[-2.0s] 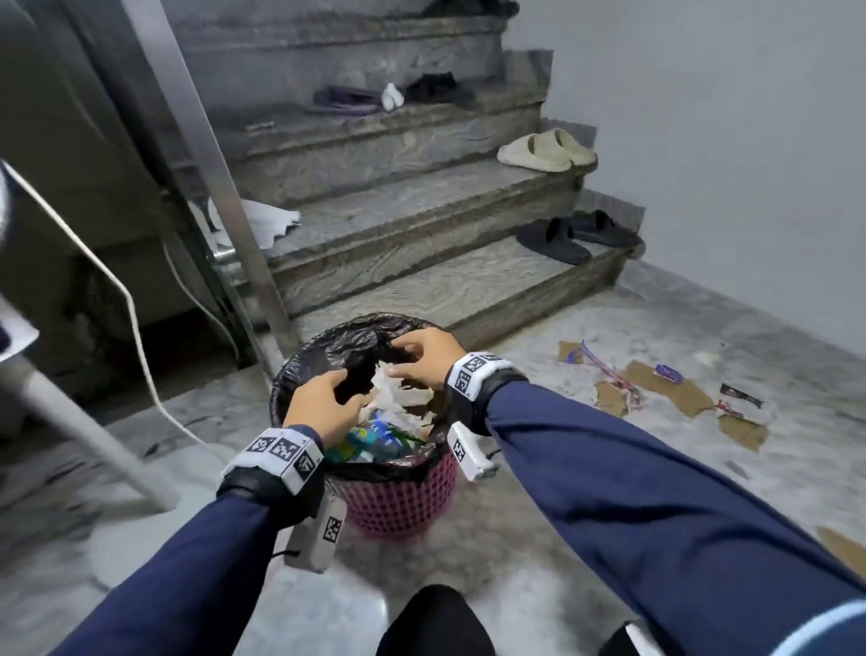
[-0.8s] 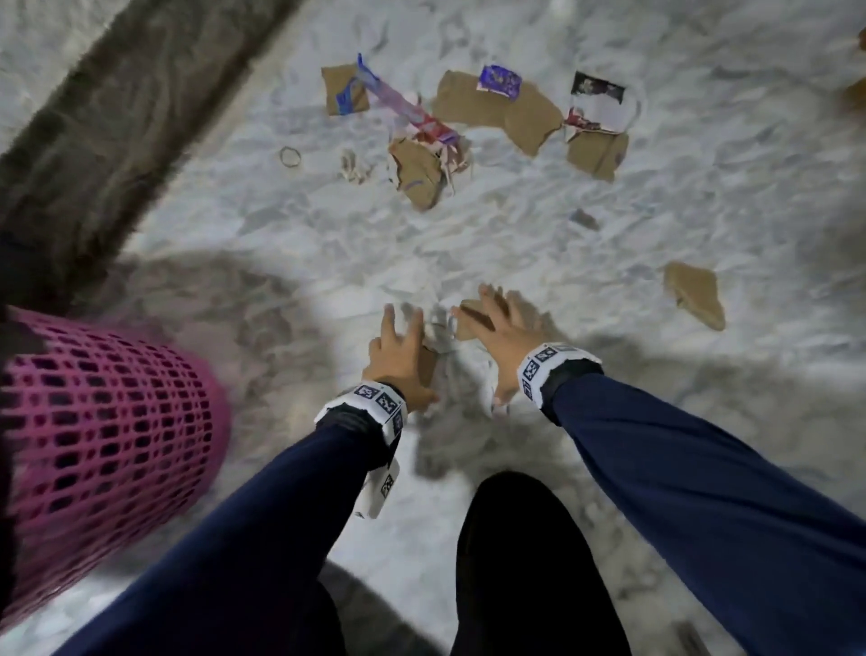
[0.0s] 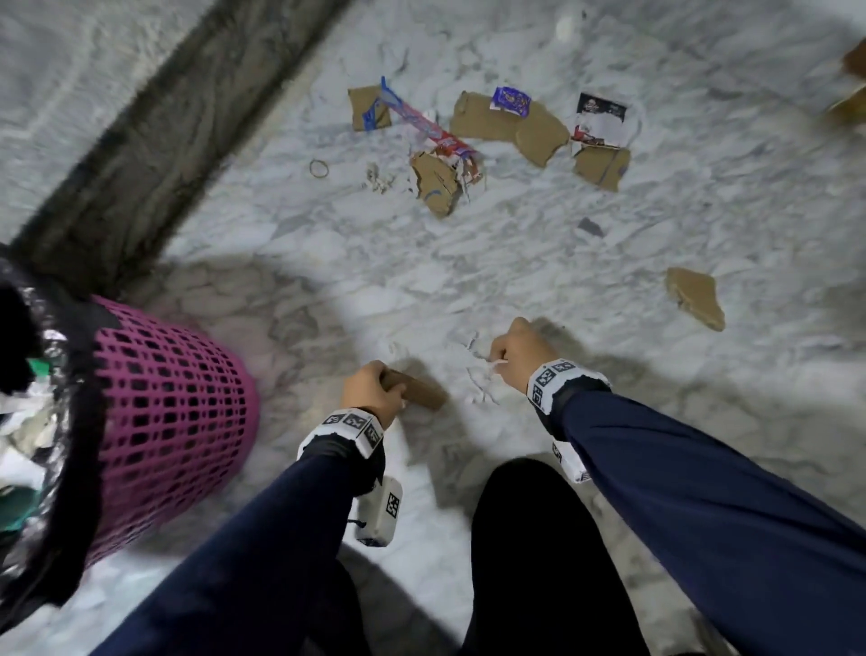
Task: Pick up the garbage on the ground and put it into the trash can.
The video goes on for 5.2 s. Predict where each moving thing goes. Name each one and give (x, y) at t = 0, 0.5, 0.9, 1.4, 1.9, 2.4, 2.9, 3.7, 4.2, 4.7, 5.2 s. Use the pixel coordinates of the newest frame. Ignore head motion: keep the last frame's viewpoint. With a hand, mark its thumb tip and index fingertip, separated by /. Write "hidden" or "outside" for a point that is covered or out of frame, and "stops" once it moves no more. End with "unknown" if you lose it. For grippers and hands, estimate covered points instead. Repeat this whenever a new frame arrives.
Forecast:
narrow cardboard strip: (417, 390) (316, 400) outside hidden hidden hidden hidden hidden hidden hidden hidden
bunch of white paper and cardboard: (490, 363) (425, 318) (51, 288) (18, 442) (18, 442) (18, 442) (18, 442) (18, 442) hidden hidden hidden
thin white paper shred: hidden hidden hidden hidden hidden (473, 385) (473, 367) (216, 406) outside hidden hidden
left hand: (402, 387)/(391, 383) (271, 417)/(265, 412) outside outside (275, 508)/(264, 494) (345, 487)/(325, 472) (338, 456)/(336, 454) (104, 495)/(144, 460) outside unknown
right hand: (502, 362)/(499, 368) (417, 343)/(397, 339) outside outside (384, 401)/(389, 342) (480, 414)/(463, 357) (482, 367)/(474, 375) (256, 412)/(261, 398) outside unknown

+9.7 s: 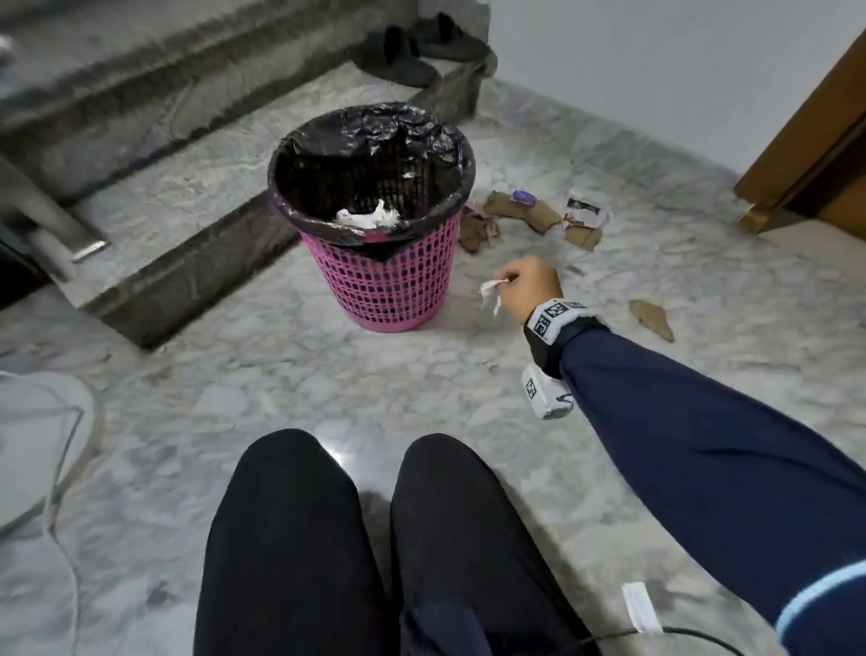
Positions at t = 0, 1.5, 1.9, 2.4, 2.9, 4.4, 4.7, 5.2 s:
black and white sachet: (585, 212) (585, 212) (585, 212) (585, 212) (585, 212) (585, 212) (585, 212) (552, 203)

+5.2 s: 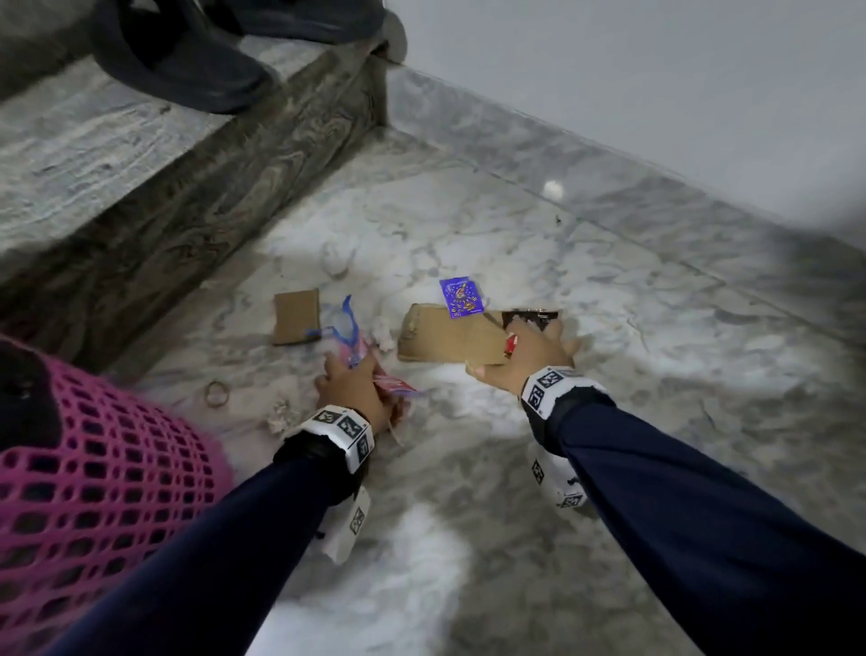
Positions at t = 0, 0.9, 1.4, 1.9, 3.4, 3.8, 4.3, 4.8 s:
long red and blue wrapper: (368, 363) (247, 135) hidden hidden outside stops
black and white sachet: (528, 325) (424, 248) outside hidden hidden hidden hidden hidden
rounded cardboard piece: (495, 346) (402, 169) outside hidden hidden hidden hidden hidden
long cardboard piece: (438, 335) (438, 335) (438, 335) (438, 335) (474, 336) (377, 311) outside outside
small purple wrapper: (461, 296) (461, 296) (461, 296) (461, 296) hidden hidden outside outside
small ragged cardboard piece: (383, 406) (330, 528) (330, 528) (330, 528) (331, 479) hidden hidden hidden
small crumpled paper wad: (280, 414) (280, 414) (280, 414) (280, 414) (326, 441) (331, 403) outside hidden
left hand: (397, 397)/(375, 373) (267, 215)/(232, 229) unknown
right hand: (465, 369)/(501, 346) (404, 229)/(423, 182) outside outside (418, 369)/(405, 355) (396, 334)/(369, 324) unknown

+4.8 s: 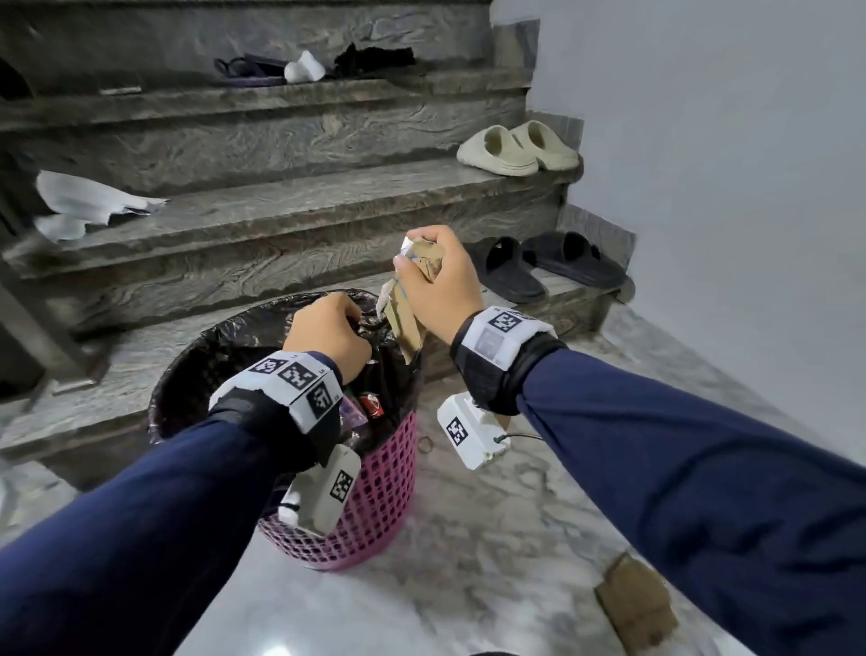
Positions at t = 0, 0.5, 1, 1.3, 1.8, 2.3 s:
square cardboard piece: (495, 423) (495, 423) (495, 423) (495, 423) (507, 420) (531, 408)
creased cardboard piece: (636, 602) (636, 602) (636, 602) (636, 602) (606, 547) (610, 540)
left hand: (351, 337)/(357, 311) (395, 323)/(392, 310) (551, 464)/(537, 446) (530, 454)/(497, 413) (501, 441)/(489, 423) (527, 424)/(514, 406)
right hand: (401, 257)/(410, 240) (432, 318)/(446, 294) (634, 573)/(608, 503) (642, 647)/(590, 535) (632, 606)/(607, 556) (625, 572)/(612, 528)

